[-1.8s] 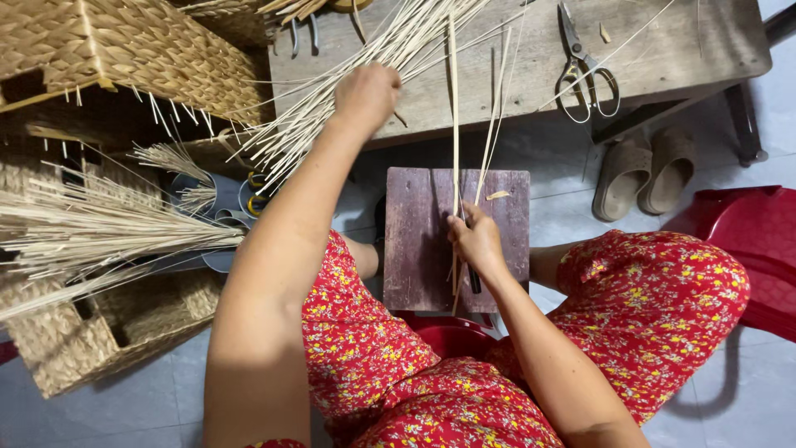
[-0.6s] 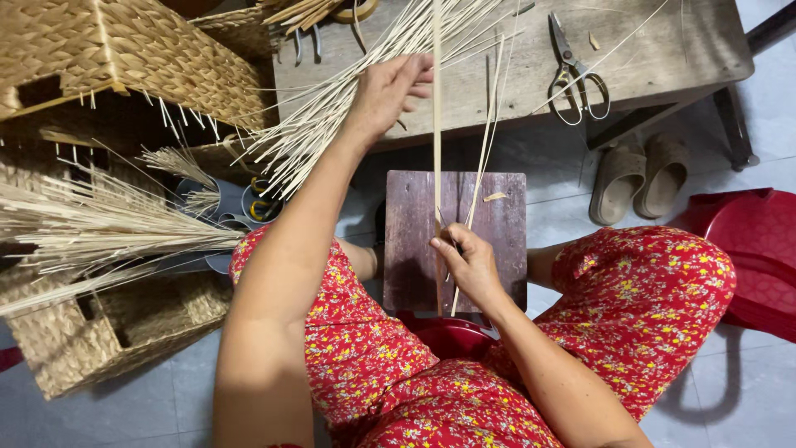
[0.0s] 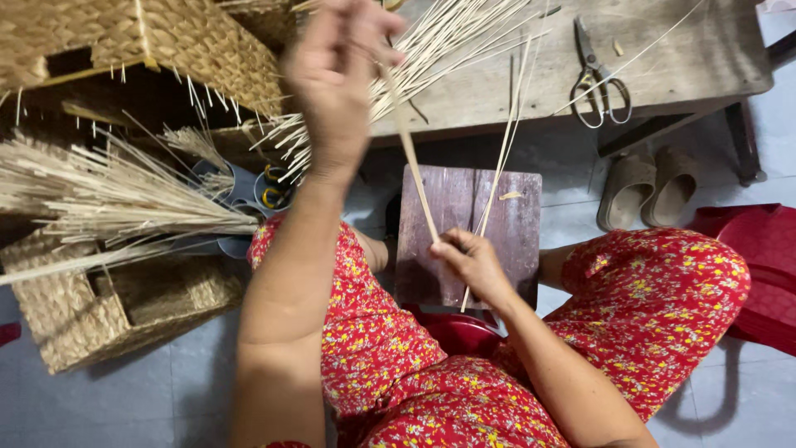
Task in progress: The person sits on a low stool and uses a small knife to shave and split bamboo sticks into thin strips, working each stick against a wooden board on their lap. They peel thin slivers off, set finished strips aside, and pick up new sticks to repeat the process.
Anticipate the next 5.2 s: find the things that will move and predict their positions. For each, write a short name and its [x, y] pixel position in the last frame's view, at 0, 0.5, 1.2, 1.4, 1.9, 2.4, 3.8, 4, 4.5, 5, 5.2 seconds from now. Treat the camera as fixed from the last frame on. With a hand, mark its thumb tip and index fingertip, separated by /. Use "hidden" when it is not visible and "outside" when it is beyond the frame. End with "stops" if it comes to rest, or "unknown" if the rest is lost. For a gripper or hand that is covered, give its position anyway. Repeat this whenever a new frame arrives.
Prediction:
small black-handled knife: [524, 218] [635, 200] [598, 209] [586, 212] [556, 219] [524, 245] [504, 248] [527, 246] [529, 238] [486, 241] [472, 258]
long bamboo strip: [400, 124] [311, 133] [590, 239] [578, 257] [501, 200] [504, 187] [493, 197] [512, 196] [506, 194] [507, 167] [501, 147]
left hand: [369, 13]/outside [131, 84]/[99, 56] [146, 98]/[3, 70] [219, 119]/[204, 108] [498, 210]/[511, 173] [490, 205]/[506, 174] [490, 205]/[490, 186] [481, 216]/[496, 193] [476, 214]/[480, 205] [482, 188]/[483, 132] [490, 161]/[489, 149]
right hand: [436, 248]/[435, 251] [584, 198]/[580, 189] [727, 244]/[729, 241] [724, 243]/[730, 240] [518, 203]/[518, 195] [542, 230]/[530, 175] [514, 230]/[510, 189] [542, 231]/[541, 189] [544, 217]/[539, 183] [491, 211]/[488, 193] [459, 217]/[457, 204]

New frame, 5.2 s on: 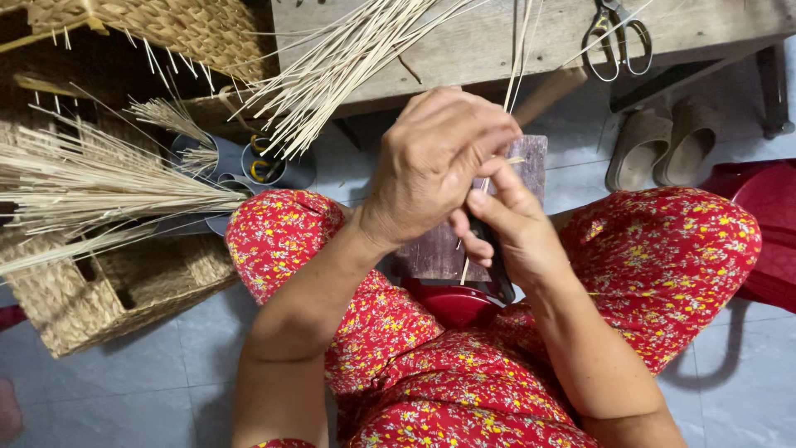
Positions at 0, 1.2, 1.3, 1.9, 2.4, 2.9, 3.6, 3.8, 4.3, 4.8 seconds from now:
small black-handled knife: [488, 236] [463, 220] [461, 219] [459, 220] [508, 207] [562, 193] [519, 184] [518, 184] [500, 158] [549, 187]
long bamboo strip: [522, 115] [321, 83] [343, 85] [387, 85] [404, 73] [343, 87] [380, 74] [394, 61] [268, 39] [347, 64]
thin bamboo strip: hidden hidden hidden hidden [485, 154] [569, 176] [508, 143] [513, 158] [464, 121] [464, 121]
left hand: [511, 134]/[510, 119] [244, 9]/[263, 24] [268, 3]/[287, 18] [366, 15]/[365, 14] [394, 25]/[393, 18] [163, 3]/[171, 6] [340, 27]/[341, 26] [386, 48]/[390, 47] [216, 23]/[219, 17] [305, 37]/[305, 33]
right hand: [474, 193]/[470, 178] [453, 205]/[441, 188] [430, 218]/[430, 199] [430, 215]/[430, 204] [456, 195]/[446, 191] [559, 153]/[551, 137] [489, 182]/[488, 187] [495, 173]/[486, 176] [486, 152]/[490, 143] [531, 151]/[528, 146]

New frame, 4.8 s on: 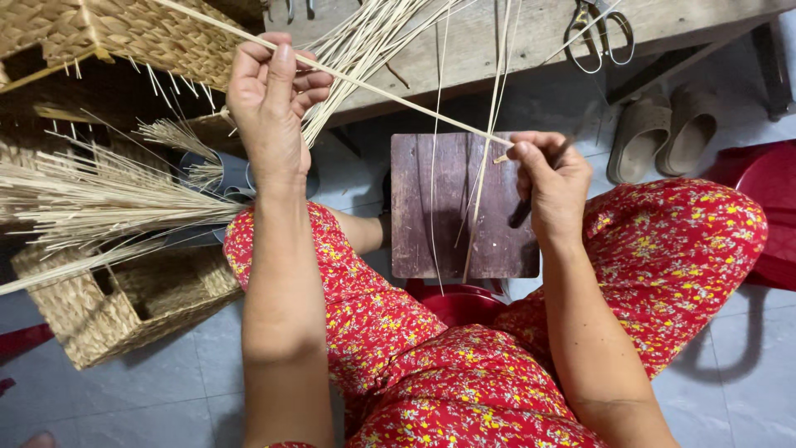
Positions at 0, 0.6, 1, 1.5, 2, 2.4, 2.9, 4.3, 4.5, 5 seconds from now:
small black-handled knife: [542, 180] [759, 235] [687, 234] [565, 201] [533, 217] [522, 222] [515, 221] [522, 222] stops
long bamboo strip: [326, 70] [589, 148] [589, 222] [525, 143] [522, 151] [512, 154] stops
left hand: [281, 47]/[283, 43] [175, 49]/[108, 36] [493, 156]/[502, 138] [506, 170]/[520, 137] [504, 179]/[515, 143] [504, 178]/[505, 157] [497, 170]/[494, 155] [490, 176]/[506, 142] stops
right hand: [522, 145]/[519, 140] [757, 180]/[763, 187] [692, 186]/[692, 196] [609, 174]/[569, 126] [550, 198]/[541, 147] [540, 199]/[526, 150] [531, 200]/[517, 154] [535, 204]/[528, 152] stops

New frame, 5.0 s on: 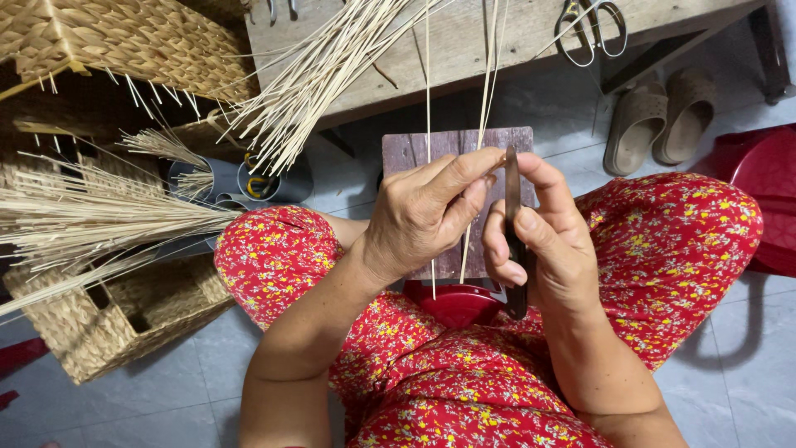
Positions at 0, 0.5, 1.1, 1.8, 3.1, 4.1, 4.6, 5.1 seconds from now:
small black-handled knife: [514, 230] [510, 234] [508, 231] [513, 230] [498, 232] [522, 237] [510, 232] [576, 195]
long bamboo strip: [499, 159] [493, 164] [485, 163] [487, 169] [480, 173] [570, 116] [561, 117] [597, 138]
left hand: [482, 182]/[494, 148] [476, 178]/[493, 154] [473, 182]/[493, 153] [474, 186]/[485, 161] [471, 185]/[472, 170] [478, 237]/[483, 257] [476, 240]/[492, 256] [503, 277]/[487, 301]
right hand: [525, 212]/[516, 157] [524, 219]/[515, 164] [519, 213]/[511, 163] [523, 210]/[512, 161] [508, 209]/[496, 169] [516, 247]/[528, 186] [515, 239]/[504, 202] [580, 186]/[578, 162]

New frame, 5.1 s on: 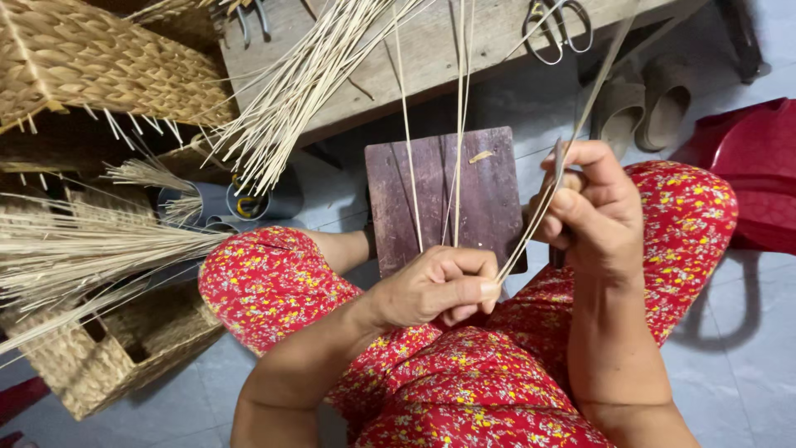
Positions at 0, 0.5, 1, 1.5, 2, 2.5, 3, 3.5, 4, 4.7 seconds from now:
small black-handled knife: [557, 199] [511, 221] [571, 187] [610, 164] [682, 165] [478, 226] [475, 225] [534, 191] [536, 190] [528, 222]
long bamboo strip: [572, 143] [516, 160] [558, 167] [515, 212] [382, 206] [455, 161] [449, 165] [307, 126] [231, 45] hidden
thin bamboo sliver: hidden hidden hidden hidden hidden [487, 141] [486, 138] [565, 135] hidden hidden
left hand: [493, 285]/[481, 309] [480, 233]/[487, 259] [427, 317]/[427, 334] [351, 358]/[347, 371] [319, 328]/[325, 344] [407, 265]/[418, 271] [408, 251]/[419, 252] [306, 189]/[314, 169] [216, 108]/[216, 93] [265, 118]/[256, 96]
right hand: [560, 190]/[556, 166] [510, 213]/[508, 179] [571, 166]/[575, 141] [618, 135]/[622, 113] [758, 108]/[761, 79] [463, 194]/[442, 188] [456, 188]/[446, 187] [534, 160]/[535, 143] [550, 155]/[542, 146] [533, 179]/[519, 171]

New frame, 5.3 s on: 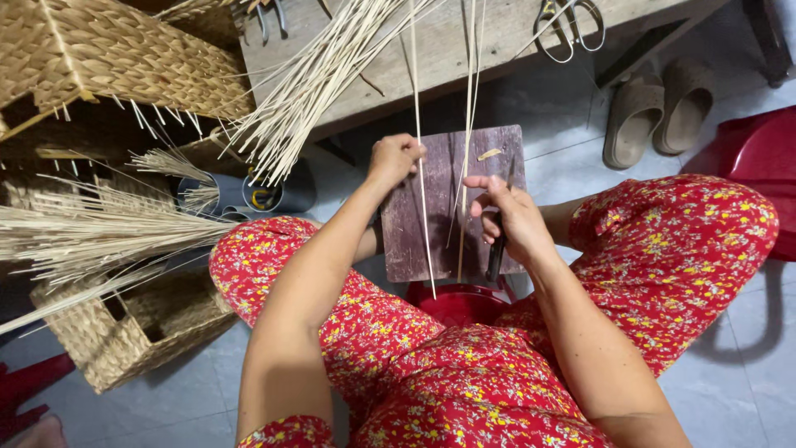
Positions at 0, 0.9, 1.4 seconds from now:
small black-handled knife: [501, 227] [536, 207] [624, 186]
thin bamboo strip: [420, 149] [269, 92] [340, 114]
left hand: [425, 145]/[422, 151] [207, 55]/[206, 41] [167, 86]/[136, 67]
right hand: [494, 178]/[469, 182] [508, 198]/[497, 191] [612, 145]/[605, 146]

